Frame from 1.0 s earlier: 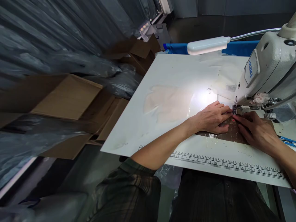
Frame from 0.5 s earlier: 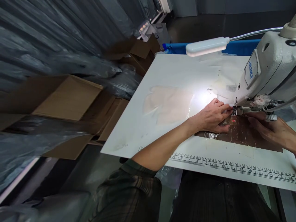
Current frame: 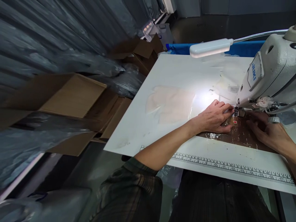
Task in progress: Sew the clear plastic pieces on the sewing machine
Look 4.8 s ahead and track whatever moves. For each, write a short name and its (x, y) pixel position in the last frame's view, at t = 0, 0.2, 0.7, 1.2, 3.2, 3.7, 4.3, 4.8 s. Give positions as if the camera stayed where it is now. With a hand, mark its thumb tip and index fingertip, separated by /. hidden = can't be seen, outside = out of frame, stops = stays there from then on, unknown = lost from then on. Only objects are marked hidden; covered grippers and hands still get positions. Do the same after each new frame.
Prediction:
clear plastic piece: (224, 120) (223, 118) (225, 108) (218, 74) (228, 66) hidden hidden hidden
left hand: (231, 124)/(232, 113) (232, 123)/(234, 110) (232, 122)/(237, 105) (226, 68)/(222, 74) (215, 85)/(212, 77) (162, 91)/(161, 91) (158, 92)/(160, 91) (155, 90)/(157, 90)

